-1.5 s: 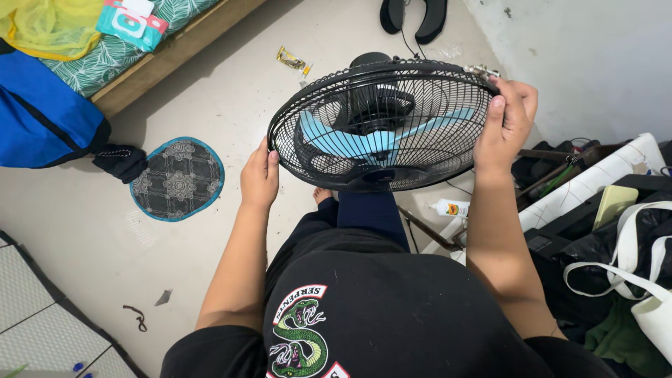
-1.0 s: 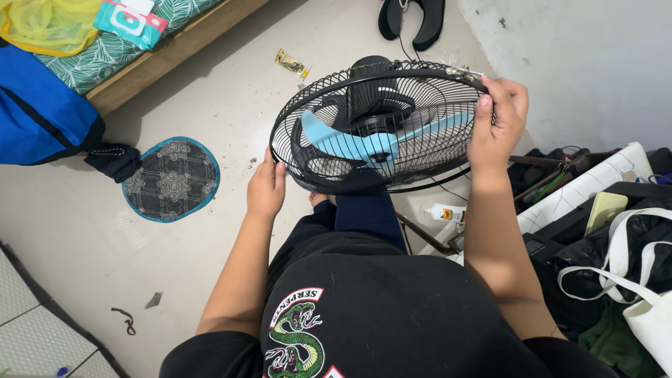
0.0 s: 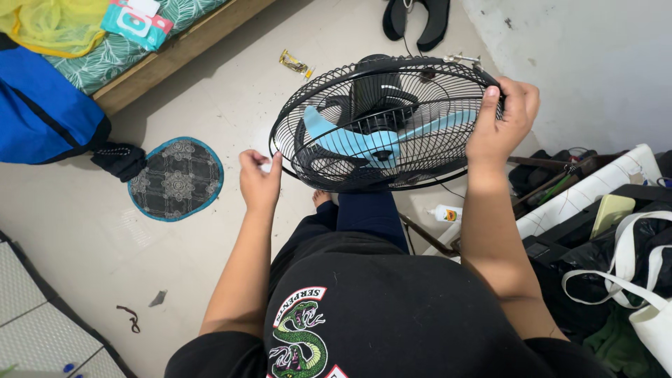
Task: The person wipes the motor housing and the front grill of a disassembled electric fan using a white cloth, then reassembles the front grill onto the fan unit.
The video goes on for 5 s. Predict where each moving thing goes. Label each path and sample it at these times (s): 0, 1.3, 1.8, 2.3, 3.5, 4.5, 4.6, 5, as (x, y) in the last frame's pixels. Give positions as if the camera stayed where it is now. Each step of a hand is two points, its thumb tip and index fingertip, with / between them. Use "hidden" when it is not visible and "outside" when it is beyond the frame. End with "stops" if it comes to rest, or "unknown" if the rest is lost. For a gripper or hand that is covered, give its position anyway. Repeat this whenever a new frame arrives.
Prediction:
left hand: (280, 154)/(264, 155) (347, 109)/(342, 112) (336, 78)/(334, 81) (333, 98)/(316, 58) (317, 91)/(291, 39) (314, 119)/(304, 94) (306, 109)/(302, 92) (289, 103)/(294, 88)
right hand: (490, 88)/(494, 84) (493, 99)/(496, 88) (481, 103)/(486, 88) (486, 95)/(489, 84) (488, 98)/(487, 85) (492, 126)/(495, 120) (490, 129)/(494, 123) (491, 147)/(500, 132)

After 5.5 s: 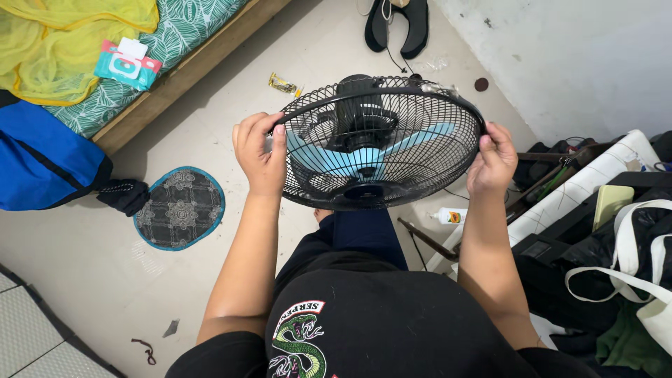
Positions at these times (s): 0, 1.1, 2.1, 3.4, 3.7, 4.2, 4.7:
black wire front fan grill with rim ring: (376, 149) (374, 153) (375, 154) (380, 165) (378, 162) (376, 158) (372, 157)
left hand: (284, 127)/(280, 117) (278, 132)/(274, 126) (261, 177)/(268, 167) (257, 184)/(271, 183) (256, 185)/(268, 185) (252, 183)/(263, 182) (247, 183)/(265, 184)
right hand: (483, 138)/(488, 125) (487, 139)/(491, 130) (493, 144)/(474, 134) (451, 174)/(435, 171) (442, 182)/(420, 175) (429, 191)/(417, 184) (433, 186)/(418, 180)

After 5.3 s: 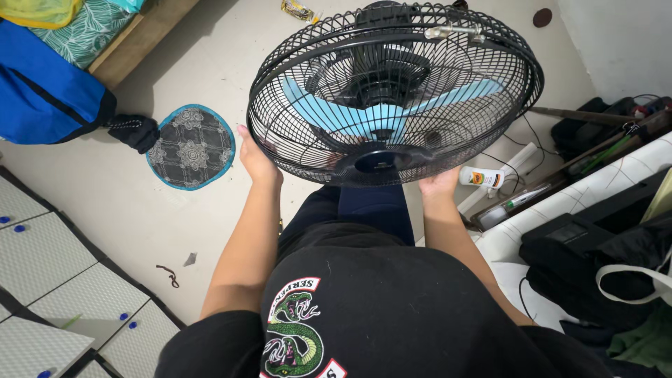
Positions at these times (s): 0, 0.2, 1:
black wire front fan grill with rim ring: (388, 108) (386, 110) (364, 116)
left hand: (238, 129)/(263, 134) (234, 123)/(257, 137) (229, 138)/(249, 164)
right hand: (461, 148)/(440, 135) (455, 149)/(434, 137) (456, 187)/(453, 181)

